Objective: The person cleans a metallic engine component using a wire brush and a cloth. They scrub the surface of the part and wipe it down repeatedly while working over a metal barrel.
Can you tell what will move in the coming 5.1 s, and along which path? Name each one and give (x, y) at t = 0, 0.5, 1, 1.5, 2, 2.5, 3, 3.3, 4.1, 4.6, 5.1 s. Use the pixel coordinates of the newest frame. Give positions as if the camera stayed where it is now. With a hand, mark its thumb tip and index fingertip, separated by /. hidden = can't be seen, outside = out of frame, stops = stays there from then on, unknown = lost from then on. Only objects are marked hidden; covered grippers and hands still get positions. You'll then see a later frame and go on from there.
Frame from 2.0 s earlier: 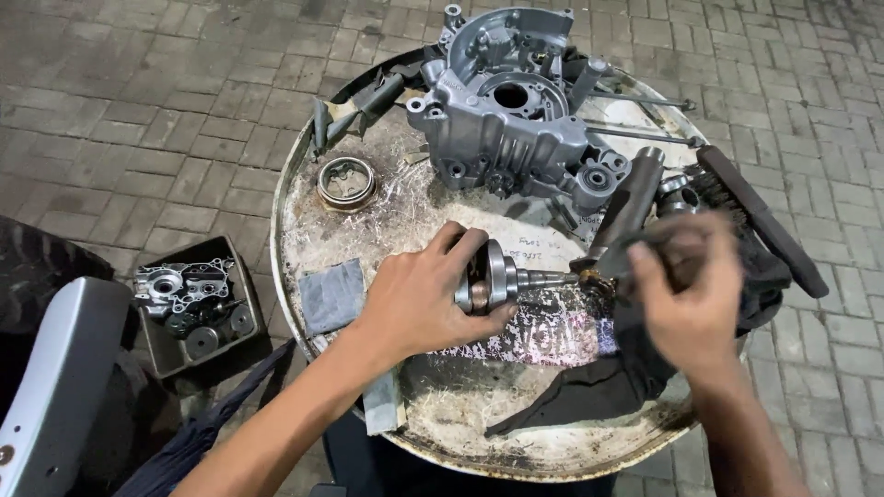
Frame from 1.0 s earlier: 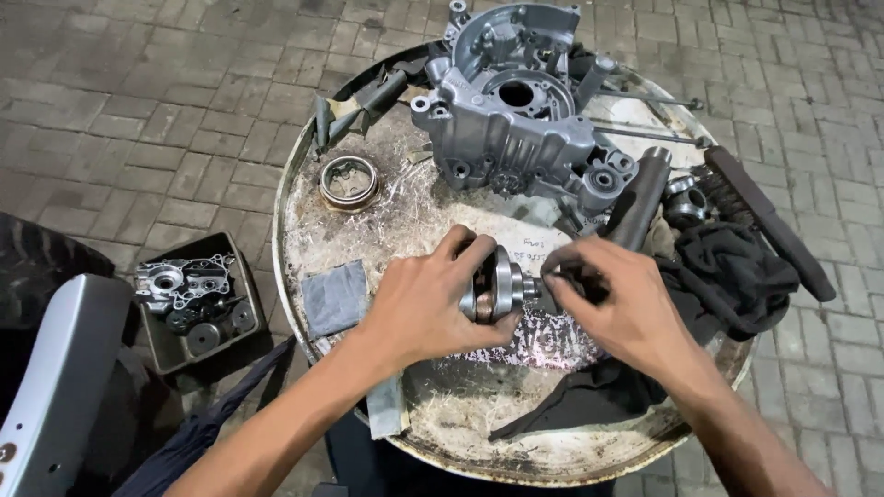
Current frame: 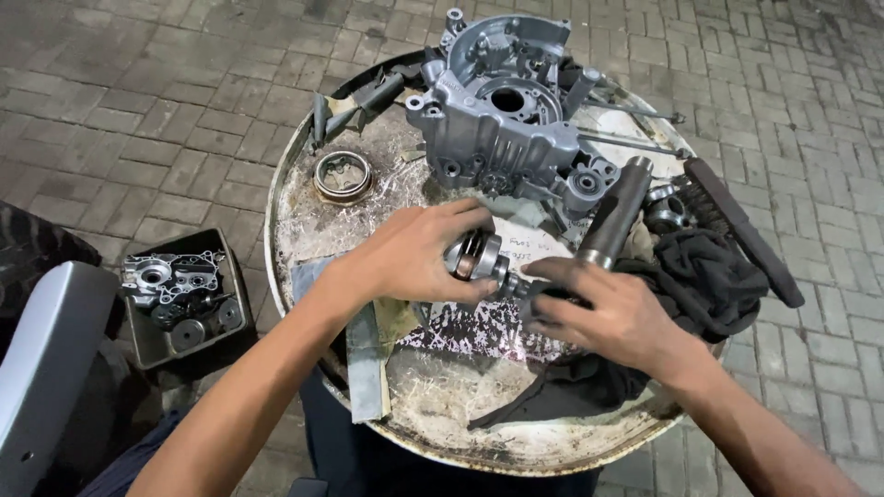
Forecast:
small dark folded sandpaper piece: (539, 304) (516, 300) (531, 292) (531, 293) (535, 287) (520, 303) (526, 295) (519, 309) (532, 288) (594, 250) (539, 296)
right hand: (528, 319)/(531, 302) (542, 325)/(521, 314) (552, 298)/(533, 294) (553, 298)/(527, 291) (558, 284)/(523, 280) (528, 314)/(519, 315) (536, 315)/(533, 305) (521, 335)/(510, 330) (558, 295)/(517, 296) (613, 249)/(600, 264) (543, 311)/(534, 302)

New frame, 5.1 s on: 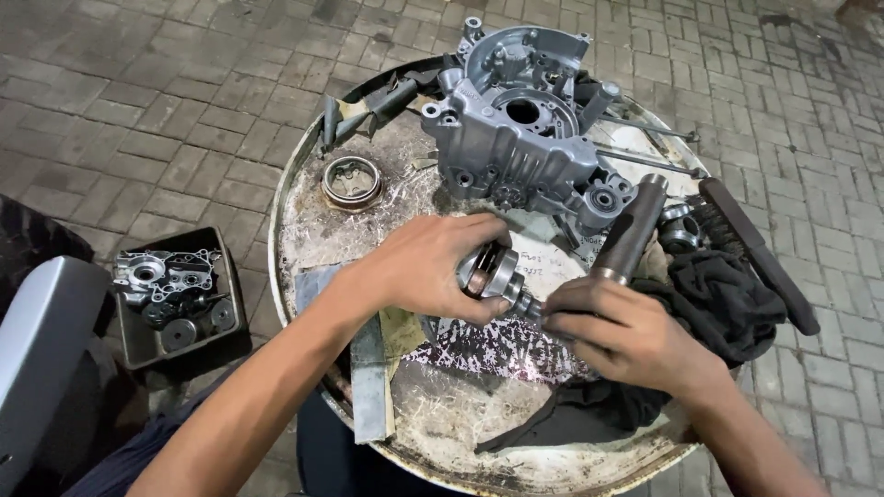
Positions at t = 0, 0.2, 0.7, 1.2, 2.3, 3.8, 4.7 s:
small dark folded sandpaper piece: (555, 319) (566, 306) (555, 300) (560, 299) (548, 304) (528, 329) (558, 296)
right hand: (559, 334)/(549, 325) (572, 319)/(547, 317) (557, 311)/(543, 310) (566, 313)/(543, 307) (569, 318)/(533, 321) (540, 365)/(515, 352) (570, 307)/(545, 305)

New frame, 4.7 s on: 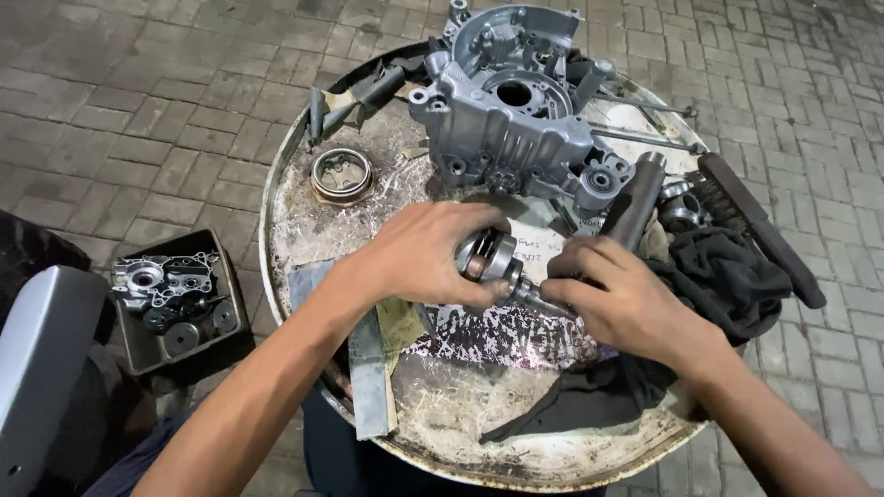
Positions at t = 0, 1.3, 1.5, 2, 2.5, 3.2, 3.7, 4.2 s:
steel crankshaft with bearing: (499, 262) (496, 265) (498, 266) (499, 264) (498, 265) (498, 265) (495, 271) (485, 292)
small dark folded sandpaper piece: (558, 280) (567, 271) (565, 282) (540, 296) (544, 296) (547, 289) (569, 281) (569, 290)
left hand: (501, 292)/(498, 221) (496, 300)/(499, 230) (495, 299)/(500, 228) (499, 295)/(500, 225) (502, 296)/(498, 223) (499, 294)/(498, 221) (496, 310)/(497, 232) (472, 346)/(493, 261)
right hand: (570, 291)/(545, 290) (580, 284)/(552, 287) (588, 289)/(554, 294) (570, 293)/(534, 296) (562, 304)/(543, 303) (574, 302)/(532, 301) (581, 282)/(561, 281) (578, 291)/(566, 288)

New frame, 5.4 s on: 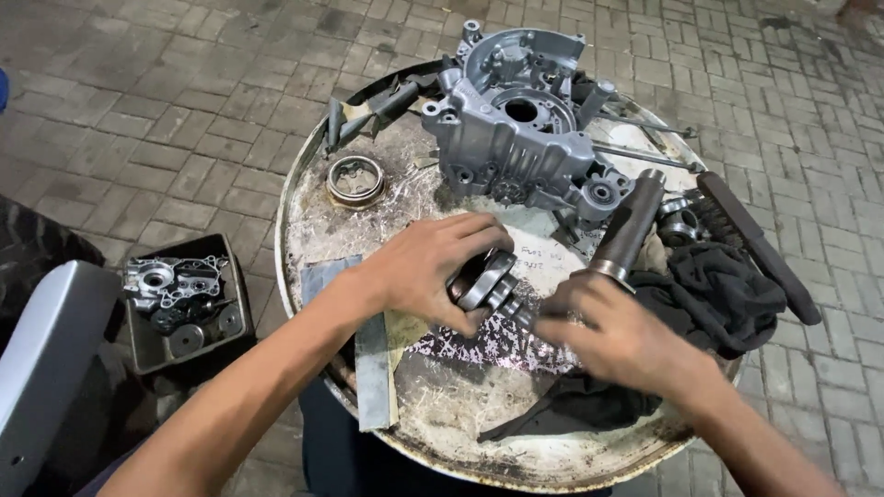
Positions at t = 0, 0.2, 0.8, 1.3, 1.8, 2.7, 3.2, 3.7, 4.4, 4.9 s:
small dark folded sandpaper piece: (547, 315) (544, 307) (528, 331) (524, 336) (579, 271) (541, 304) (543, 313) (542, 309) (546, 307) (551, 307)
left hand: (486, 342)/(508, 245) (486, 337)/(506, 246) (485, 337)/(507, 250) (485, 327)/(512, 245) (489, 324)/(507, 254) stops
right hand: (566, 334)/(533, 336) (566, 313)/(535, 314) (549, 341)/(510, 348) (557, 335)/(518, 348) (590, 265)/(580, 262) (554, 331)/(532, 308) (564, 329)/(537, 319) (569, 318)/(538, 319) (565, 317)/(535, 321) (567, 316)/(530, 320)

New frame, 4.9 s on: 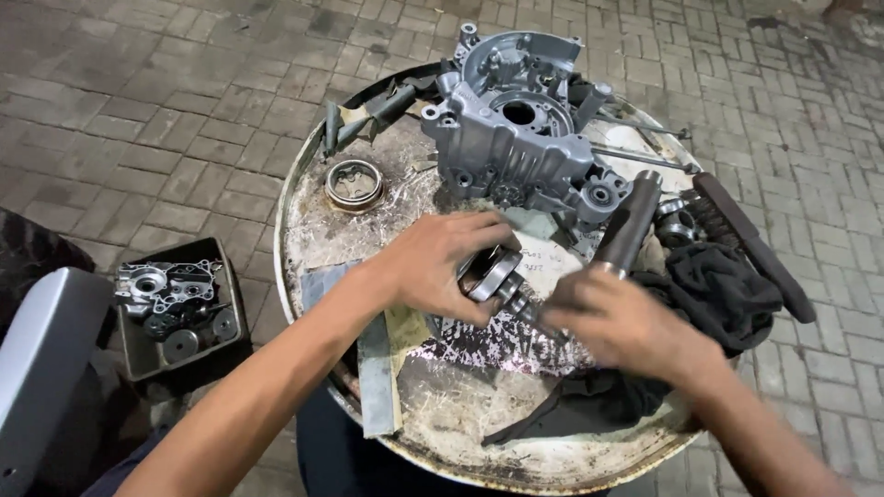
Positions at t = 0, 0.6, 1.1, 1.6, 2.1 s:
small dark folded sandpaper piece: (552, 309) (574, 281) (557, 291) (541, 323) (537, 321)
right hand: (569, 318)/(532, 322) (586, 271)/(575, 260) (558, 303)/(548, 297) (569, 337)/(537, 339) (559, 329)/(528, 334)

